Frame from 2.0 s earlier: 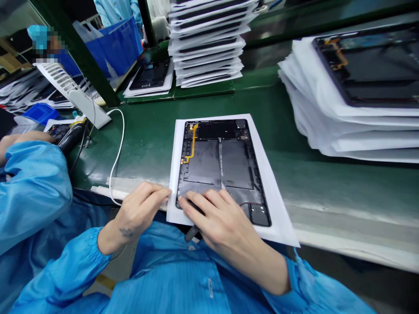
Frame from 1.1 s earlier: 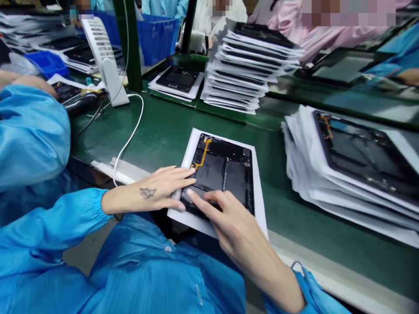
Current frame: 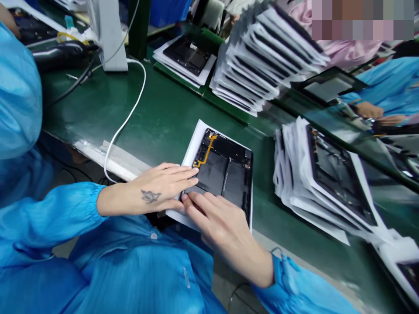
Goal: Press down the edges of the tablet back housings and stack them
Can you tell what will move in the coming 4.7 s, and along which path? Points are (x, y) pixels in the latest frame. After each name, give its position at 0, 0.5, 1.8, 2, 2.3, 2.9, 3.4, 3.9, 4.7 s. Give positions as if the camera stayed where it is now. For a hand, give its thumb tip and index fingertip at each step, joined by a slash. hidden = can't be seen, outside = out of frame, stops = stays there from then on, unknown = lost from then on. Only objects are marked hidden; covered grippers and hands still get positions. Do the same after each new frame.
black tweezers: hidden hidden hidden outside (212, 274) (230, 276) (223, 220) (224, 223) (239, 252)
left hand: (186, 210)/(199, 185) (187, 207)/(201, 184) (173, 200)/(186, 197) (173, 200)/(185, 197) (173, 201)/(185, 197) (173, 200)/(187, 199) (179, 212)/(194, 203) (171, 204)/(187, 199) (195, 212)/(197, 207)

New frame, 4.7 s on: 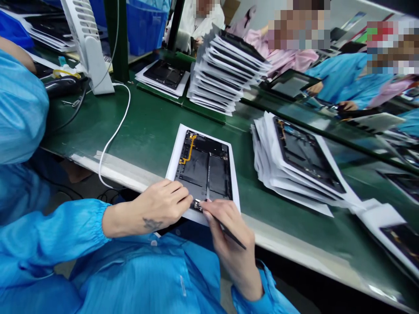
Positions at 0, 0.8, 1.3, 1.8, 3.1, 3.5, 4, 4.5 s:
black tablet back housing on white sheet: (205, 171) (205, 171) (202, 68) (169, 58) (174, 68) stops
black tablet back housing on white sheet: (306, 154) (306, 154) (306, 154) (306, 154) (306, 154) (311, 134) (222, 176) (211, 176)
black tweezers: (224, 228) (236, 230) (231, 200) (214, 177) (297, 164) (309, 193) (348, 287) (214, 229)
left hand: (185, 202)/(188, 198) (183, 158)/(175, 140) (173, 46)/(173, 43) (160, 43)/(154, 38) (272, 143)/(271, 144) (333, 139)/(310, 147) (215, 177)/(206, 169) (179, 198)/(177, 200)
right hand: (207, 213)/(198, 209) (218, 213)/(210, 207) (217, 192)/(205, 191) (208, 175)/(192, 178) (293, 165)/(295, 156) (323, 150)/(322, 147) (312, 261)/(279, 241) (201, 217)/(196, 212)

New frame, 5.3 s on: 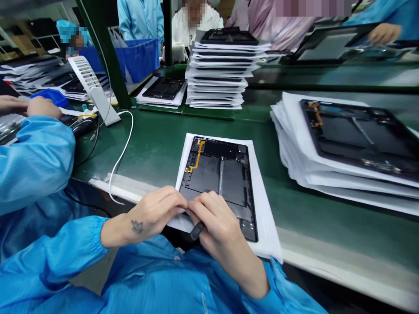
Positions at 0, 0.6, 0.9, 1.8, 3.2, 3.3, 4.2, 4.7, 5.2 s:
black tweezers: (198, 229) (199, 229) (195, 237) (211, 220) hidden hidden hidden hidden (266, 232)
left hand: (180, 207)/(186, 209) (183, 199)/(183, 204) (176, 198)/(179, 203) (170, 212)/(180, 204) (188, 215)/(196, 195) (187, 214)/(196, 195) (188, 214)/(195, 195) (186, 214)/(195, 194) (161, 207)/(176, 199)
right hand: (197, 209)/(188, 216) (196, 209)/(187, 212) (202, 212)/(185, 208) (192, 228)/(193, 192) (200, 215)/(186, 211) (200, 216)/(186, 213) (191, 212)/(187, 212) (187, 211)/(186, 213) (245, 206)/(227, 185)

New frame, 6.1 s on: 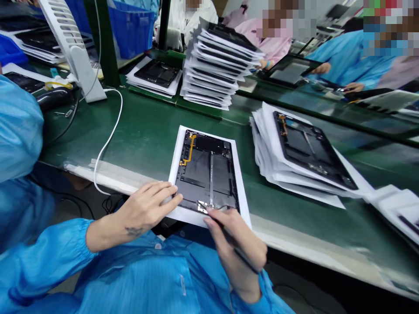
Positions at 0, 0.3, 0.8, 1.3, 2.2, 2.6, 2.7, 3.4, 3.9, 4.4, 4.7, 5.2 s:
black tablet back housing on white sheet: (208, 173) (208, 173) (208, 173) (208, 173) (206, 173) (165, 74) (154, 41) (160, 67) stops
black tablet back housing on white sheet: (312, 147) (312, 147) (312, 147) (312, 147) (312, 147) (312, 147) (312, 147) (312, 147) (312, 147) (323, 131) (288, 150) (200, 173)
black tweezers: (232, 242) (210, 205) (209, 206) (232, 226) (263, 217) (267, 193) (248, 175) (289, 169) (315, 165) (373, 171) (330, 197) (245, 251)
left hand: (167, 201)/(181, 196) (174, 207)/(185, 197) (164, 204)/(179, 200) (183, 205)/(189, 198) (188, 163)/(184, 160) (142, 57)/(136, 56) (135, 31)/(127, 24) (179, 61)/(183, 44) (274, 158)/(272, 157) (342, 117)/(300, 136) (319, 144)/(293, 136) (170, 158)/(170, 144)
right hand: (209, 216)/(203, 209) (194, 197)/(187, 198) (196, 200)/(187, 200) (213, 214)/(204, 210) (252, 205)/(235, 198) (249, 185)/(235, 184) (236, 169)/(225, 171) (255, 170)/(242, 154) (312, 166)/(302, 167) (357, 162)/(344, 165) (359, 226)/(324, 199) (217, 231)/(213, 223)

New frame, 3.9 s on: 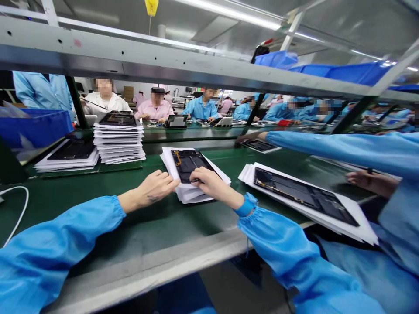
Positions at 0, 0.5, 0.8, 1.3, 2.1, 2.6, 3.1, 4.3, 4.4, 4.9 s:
black tablet back housing on white sheet: (193, 164) (192, 158) (175, 179) (130, 229) (127, 226) stops
black tweezers: (195, 181) (208, 175) (197, 203) (156, 299) (116, 296) (102, 295) (97, 305) hidden hidden hidden
left hand: (174, 187)/(175, 186) (182, 155)/(179, 167) (170, 176)/(167, 173) (89, 233)/(90, 216) (86, 293)/(91, 294) (75, 288)/(80, 282) (77, 283)/(82, 285) (70, 310)/(84, 286) (69, 313)/(86, 287) (90, 297)/(99, 251)
right hand: (195, 182)/(191, 185) (201, 173)/(199, 177) (201, 219)/(188, 209) (139, 294)/(123, 290) (114, 275)/(94, 276) (102, 275)/(91, 293) (98, 278)/(86, 283) (86, 296)/(98, 253) (103, 270)/(102, 245) (111, 273)/(88, 279)

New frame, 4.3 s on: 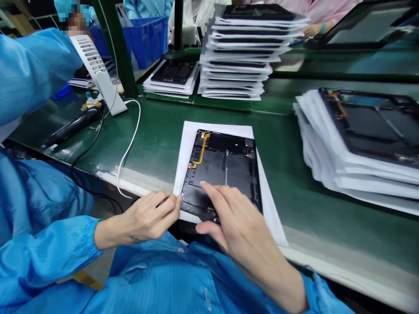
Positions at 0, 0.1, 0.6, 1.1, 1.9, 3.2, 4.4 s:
black tweezers: hidden hidden hidden hidden hidden (236, 266) (233, 223)
left hand: (173, 211)/(182, 202) (173, 213)/(184, 204) (188, 213)/(198, 185) (191, 212)/(197, 188) (189, 211)/(198, 187) (177, 209)/(189, 203) (173, 211)/(187, 207)
right hand: (192, 216)/(199, 187) (208, 206)/(206, 183) (208, 209)/(187, 201) (203, 210)/(186, 204) (192, 206)/(195, 214) (220, 235)/(206, 224) (209, 210)/(203, 214)

